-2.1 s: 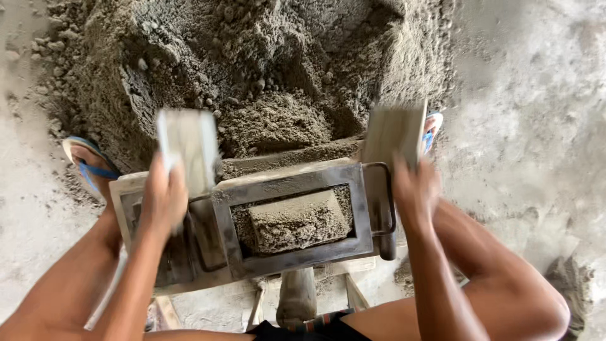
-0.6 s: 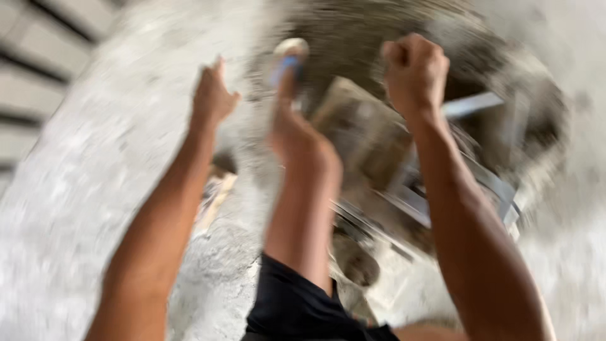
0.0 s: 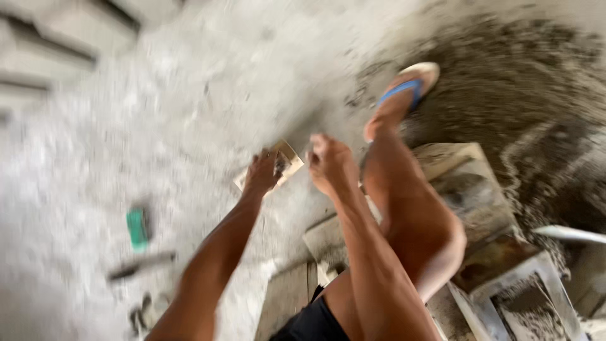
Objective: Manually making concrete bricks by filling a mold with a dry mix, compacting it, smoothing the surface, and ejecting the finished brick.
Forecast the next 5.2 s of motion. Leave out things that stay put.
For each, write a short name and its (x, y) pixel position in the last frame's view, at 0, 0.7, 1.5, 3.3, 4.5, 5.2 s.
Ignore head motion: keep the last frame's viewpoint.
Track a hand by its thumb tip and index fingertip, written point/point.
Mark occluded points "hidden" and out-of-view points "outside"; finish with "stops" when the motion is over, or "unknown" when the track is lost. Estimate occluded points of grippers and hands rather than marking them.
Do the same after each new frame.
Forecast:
wooden press plate with handle: (271, 168) outside outside outside outside outside
left hand: (282, 175)/(277, 160) outside outside (503, 315)/(556, 290) (506, 320)/(560, 294) (520, 335)/(569, 296)
right hand: (317, 155)/(315, 150) outside outside outside outside outside

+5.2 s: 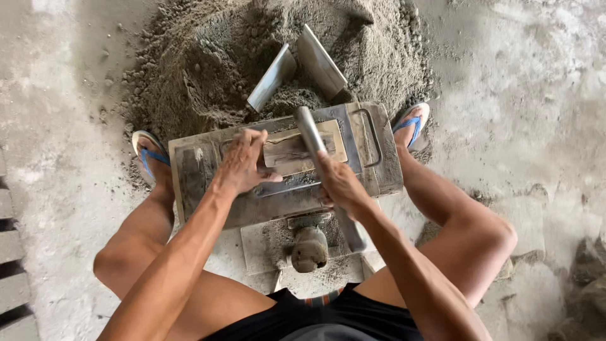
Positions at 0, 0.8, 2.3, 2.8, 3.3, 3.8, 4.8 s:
wooden press plate with handle: (295, 152) (300, 149) outside outside (41, 293) (162, 133) (72, 114)
steel pipe: (329, 178) (340, 129) stops
green scrub brush: hidden hidden outside (146, 317) (84, 225) (175, 21) (186, 124)
left hand: (284, 186)/(268, 139) (313, 163)/(306, 139) outside (166, 335)/(161, 336) (54, 271)/(30, 258) (143, 109)/(160, 86) (62, 130)/(54, 94)
right hand: (323, 160)/(321, 187) (340, 149)/(324, 135) outside (124, 340)/(133, 332) (62, 217)/(61, 184) (186, 38)/(172, 21) (184, 142)/(176, 119)

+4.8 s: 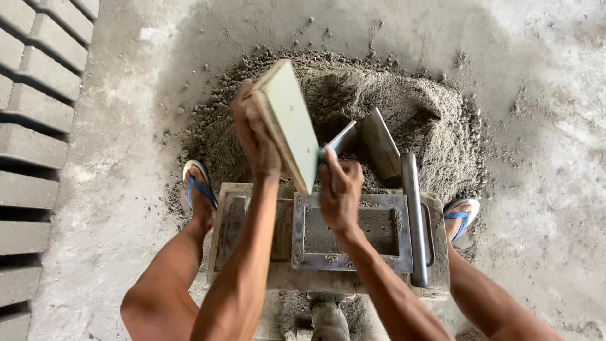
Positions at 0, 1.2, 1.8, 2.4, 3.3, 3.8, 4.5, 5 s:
wooden press plate with handle: (286, 125) (266, 167) (113, 333) outside hidden hidden hidden hidden
green scrub brush: (323, 157) (316, 178) (194, 284) (202, 317) stops
left hand: (246, 130)/(246, 97) (233, 153)/(233, 125) (129, 305)/(99, 313) (164, 336)/outside outside outside outside (471, 209)/(465, 193)
right hand: (318, 172)/(322, 151) (320, 195)/(325, 174) (161, 299)/(178, 288) (163, 305)/(173, 281) outside outside outside outside

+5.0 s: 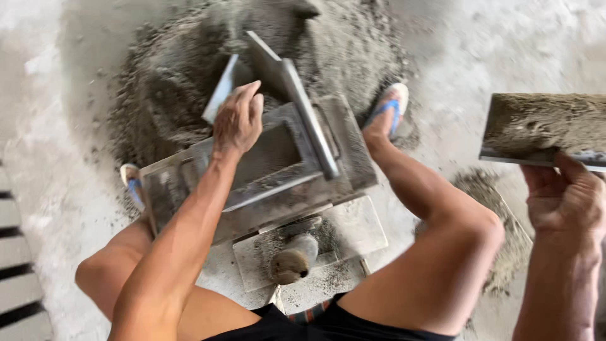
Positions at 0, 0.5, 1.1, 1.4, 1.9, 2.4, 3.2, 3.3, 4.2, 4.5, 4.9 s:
grey metal scraper plate: (547, 131) (287, 127) (226, 106) (165, 180) (257, 103) (242, 112) (275, 133) (278, 127) (249, 133) (234, 149) (268, 75)
left hand: (267, 102)/(265, 88) (239, 134)/(219, 109) (183, 162)/(187, 140) (154, 164)/(157, 140) (208, 158)/(205, 138) (205, 158)/(203, 136) (210, 160)/(207, 138) (208, 158)/(206, 135) (177, 173)/(174, 148) (209, 161)/(205, 140) (210, 159)/(208, 137)
right hand: (552, 161)/(564, 143) (333, 149)/(346, 139) (295, 106)/(307, 86) (201, 175)/(211, 141) (295, 113)/(304, 97) (269, 136)/(284, 119) (302, 142)/(324, 138) (307, 140)/(325, 135) (274, 142)/(298, 133) (262, 160)/(286, 155) (299, 91)/(314, 86)

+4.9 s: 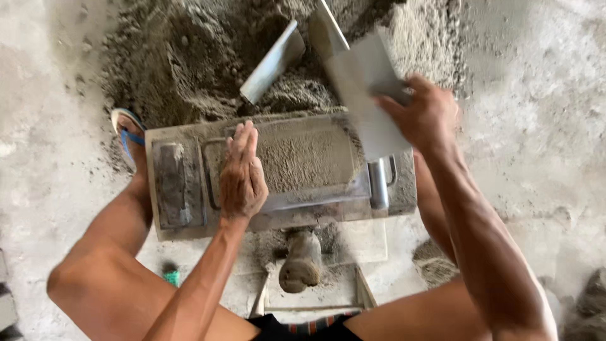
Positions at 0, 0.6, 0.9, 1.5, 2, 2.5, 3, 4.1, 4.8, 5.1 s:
steel pipe: (377, 180) (377, 180) (377, 180) (377, 180) (377, 180) (377, 180) (383, 134) (341, 240) (298, 229) (300, 225)
grey metal scraper plate: (369, 97) (468, 160) outside hidden hidden hidden hidden hidden hidden hidden
dark metal lid plate with handle: (177, 184) (177, 184) (177, 184) (177, 184) (177, 184) (169, 179) (302, 162) (293, 169) (280, 177) (281, 166)
left hand: (254, 164)/(255, 136) (286, 162)/(297, 138) (549, 218)/(560, 210) (456, 187)/(457, 179) (188, 170)/(176, 164) (179, 181)/(154, 180) (314, 189)/(301, 158) (304, 196)/(288, 143) (276, 198)/(259, 144) (279, 203)/(261, 150)
right hand: (376, 109)/(394, 108) (469, 176)/(503, 169) outside outside (277, 192)/(281, 187) (411, 182)/(421, 175) (393, 170)/(387, 175) (332, 177)/(341, 174) (284, 169)/(291, 191) (288, 186)/(294, 205)

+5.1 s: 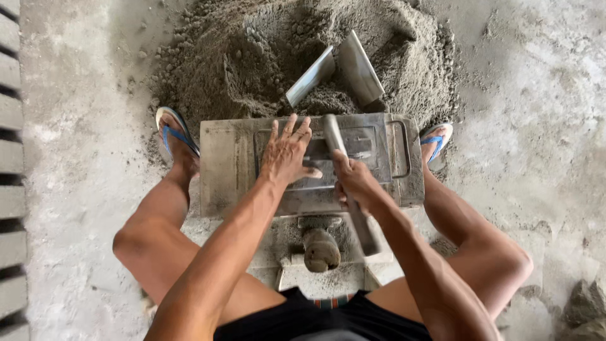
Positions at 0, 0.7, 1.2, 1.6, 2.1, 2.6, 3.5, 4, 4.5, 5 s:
steel pipe: (350, 185) (345, 191) (358, 170) (351, 177) (426, 173) (404, 157) stops
dark metal lid plate with handle: (320, 156) (317, 163) (317, 163) (320, 161) (331, 151) (330, 159) (327, 139) (340, 271) stops
metal brick mold with two handles: (322, 158) (322, 158) (322, 158) (322, 158) (322, 158) (330, 161) (326, 144) (339, 269) (327, 260) (341, 246)
left hand: (321, 182)/(309, 139) (321, 185)/(308, 141) (321, 186)/(309, 142) (323, 186)/(310, 142) (268, 131)/(259, 131) (261, 138)/(260, 154) (280, 98)/(271, 113) (269, 241)/(269, 256) (273, 239)/(277, 245) (324, 257)/(316, 254)
right hand: (337, 161)/(336, 181) (341, 161)/(339, 183) (352, 154)/(347, 174) (342, 165)/(341, 187) (417, 152)/(415, 175) (412, 146)/(409, 147) (398, 144)/(390, 150) (419, 238)/(405, 243) (380, 249)/(378, 253) (402, 263)/(392, 250)

